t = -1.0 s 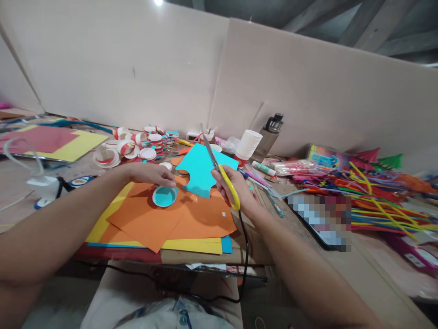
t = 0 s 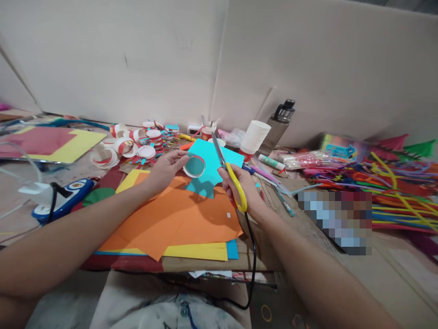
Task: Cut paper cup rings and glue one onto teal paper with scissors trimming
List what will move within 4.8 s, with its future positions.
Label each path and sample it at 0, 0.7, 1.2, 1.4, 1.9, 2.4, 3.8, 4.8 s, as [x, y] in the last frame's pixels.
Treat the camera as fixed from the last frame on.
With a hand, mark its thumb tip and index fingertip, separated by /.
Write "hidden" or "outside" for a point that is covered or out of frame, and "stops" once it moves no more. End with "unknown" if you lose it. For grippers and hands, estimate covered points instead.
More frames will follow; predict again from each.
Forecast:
yellow-handled scissors: [228, 168] [228, 169] [227, 170] [228, 168] [229, 168] [221, 172] [223, 168] [251, 160]
teal paper sheet: [211, 164] [212, 161] [214, 160] [214, 161] [214, 164] [210, 163] [208, 150] [208, 153]
paper cup ring with teal base: [194, 166] [202, 172] [203, 174] [201, 174] [198, 178] [204, 188] [209, 178] [202, 171]
left hand: [191, 157]/[193, 158] [201, 173]/[201, 167] [205, 164]/[201, 166] [205, 169]/[200, 169] [204, 173]/[199, 172] [195, 172]/[189, 180] [201, 169]/[192, 175] [198, 169]/[183, 170]
right hand: [217, 168]/[221, 175] [218, 171]/[220, 175] [217, 171]/[219, 174] [219, 170]/[220, 171] [220, 170]/[221, 172] [214, 178]/[218, 174] [221, 177]/[222, 165] [236, 160]/[242, 156]

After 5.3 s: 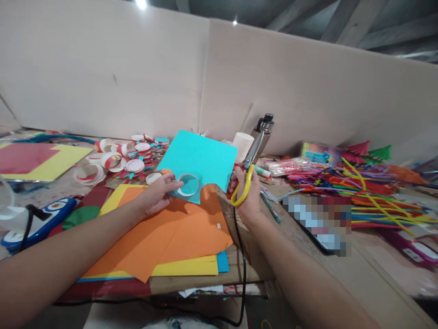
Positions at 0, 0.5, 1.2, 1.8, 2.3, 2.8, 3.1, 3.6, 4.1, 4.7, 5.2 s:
yellow-handled scissors: [249, 170] [242, 171] [239, 172] [236, 172] [235, 172] [236, 171] [236, 173] [236, 176] [226, 189] [224, 202] [224, 215]
teal paper sheet: [200, 164] [198, 163] [198, 164] [197, 161] [197, 165] [198, 169] [196, 166] [189, 170] [184, 180] [182, 193] [194, 197]
paper cup ring with teal base: [188, 185] [183, 185] [182, 185] [183, 185] [181, 187] [182, 190] [178, 188] [166, 188] [157, 187] [156, 195] [158, 194]
left hand: [184, 182]/[171, 182] [182, 182]/[169, 180] [182, 182]/[168, 181] [182, 183]/[168, 181] [182, 183]/[168, 181] [181, 185]/[171, 183] [180, 183]/[165, 181] [166, 180]/[156, 178] [157, 180]/[151, 175] [159, 189]/[154, 185] [166, 188]/[170, 186]
right hand: [236, 165]/[239, 169] [232, 166]/[235, 172] [229, 168]/[232, 174] [228, 169]/[231, 174] [226, 171]/[232, 173] [225, 174]/[233, 173] [224, 174]/[232, 174] [224, 171]/[230, 171] [224, 184]/[227, 181] [223, 182]/[221, 183] [212, 185]/[212, 192]

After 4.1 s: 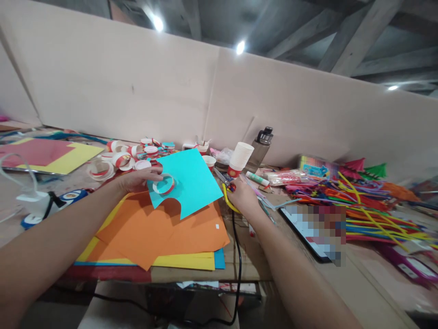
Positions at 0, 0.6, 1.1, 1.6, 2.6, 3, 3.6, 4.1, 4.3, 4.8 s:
yellow-handled scissors: [227, 187] [225, 198] [224, 206] [224, 217] stops
teal paper sheet: [188, 181] [185, 193] [196, 197] [222, 178] [202, 165] [206, 168] [210, 168] [197, 166] stops
paper cup ring with teal base: [164, 185] [162, 192] [164, 192] [168, 193] stops
left hand: [164, 179]/[159, 174] [165, 187]/[160, 183] [171, 186]/[174, 186] [172, 177]/[175, 169] [176, 169]/[179, 164] [179, 172]/[179, 157] [180, 174]/[181, 164] [180, 175]/[181, 167] [180, 177]/[181, 170] [181, 176]/[180, 171]
right hand: [224, 188]/[227, 186] [224, 186]/[222, 187] [213, 187]/[212, 194] [240, 171]/[240, 176] [228, 175]/[238, 162] [229, 177]/[231, 172] [227, 180]/[232, 174] [219, 184]/[226, 167] [217, 185]/[220, 177] [217, 185]/[220, 180]

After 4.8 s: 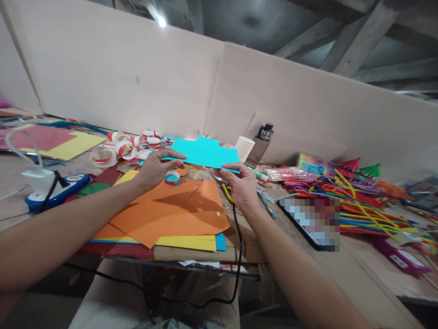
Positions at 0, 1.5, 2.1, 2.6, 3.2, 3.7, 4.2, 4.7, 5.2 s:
teal paper sheet: [204, 154] [206, 150] [203, 161] [212, 156] [216, 161] [181, 180] [193, 180] [190, 184] [190, 182]
paper cup ring with teal base: [172, 178] [172, 178] [172, 178] [173, 177] [173, 163] [174, 160] [175, 156] stops
left hand: [186, 161]/[184, 158] [186, 163]/[183, 142] [185, 178]/[184, 171] [176, 179]/[178, 157] [179, 169]/[178, 155] [174, 156]/[175, 152] [190, 203]/[190, 192] [191, 206]/[190, 201] [191, 204]/[190, 202]
right hand: [220, 170]/[224, 167] [221, 170]/[223, 167] [217, 176]/[220, 170] [222, 173]/[224, 168] [226, 170]/[229, 165] [201, 198]/[202, 193] [202, 203]/[202, 199] [204, 206]/[203, 199] [206, 201]/[205, 202]

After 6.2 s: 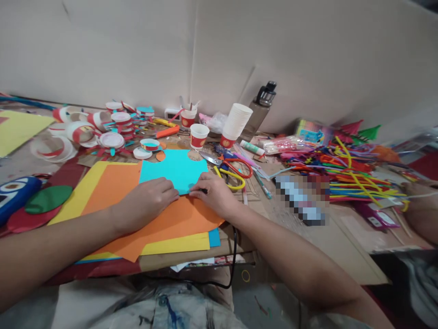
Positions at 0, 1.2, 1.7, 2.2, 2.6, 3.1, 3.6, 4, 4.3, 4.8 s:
left hand: [176, 198]/[173, 200] [177, 191]/[176, 197] [176, 189]/[174, 194] [177, 190]/[172, 194] [177, 190]/[168, 194] [177, 190]/[167, 192] [176, 191]/[169, 193] [166, 195]/[165, 198] [168, 193]/[163, 194] [168, 194]/[164, 194]
right hand: [189, 193]/[189, 195] [190, 194]/[192, 194] [194, 192]/[192, 192] [193, 189]/[194, 191] [193, 187]/[195, 192] [192, 187]/[195, 192] [192, 188]/[195, 193] [191, 191]/[193, 194] [199, 188]/[201, 191] [199, 186]/[202, 192]

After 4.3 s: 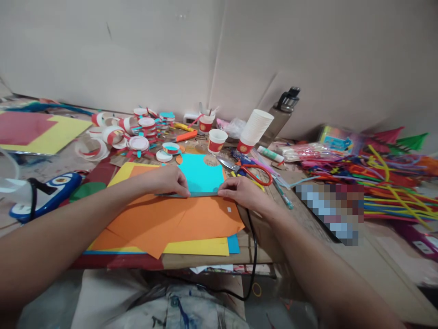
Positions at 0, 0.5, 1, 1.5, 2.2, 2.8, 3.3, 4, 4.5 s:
left hand: [188, 195]/[183, 196] [188, 197]/[184, 196] [191, 192]/[180, 196] [191, 193]/[178, 193] [191, 194]/[177, 193] [191, 194]/[177, 192] [191, 196]/[182, 196] [176, 201]/[177, 195] [172, 198]/[174, 196]
right hand: [218, 193]/[219, 196] [217, 191]/[221, 197] [213, 190]/[218, 196] [212, 190]/[217, 195] [213, 191]/[219, 190] [220, 191]/[223, 191] [203, 194]/[203, 192] [206, 194]/[209, 198] [188, 193]/[191, 196]

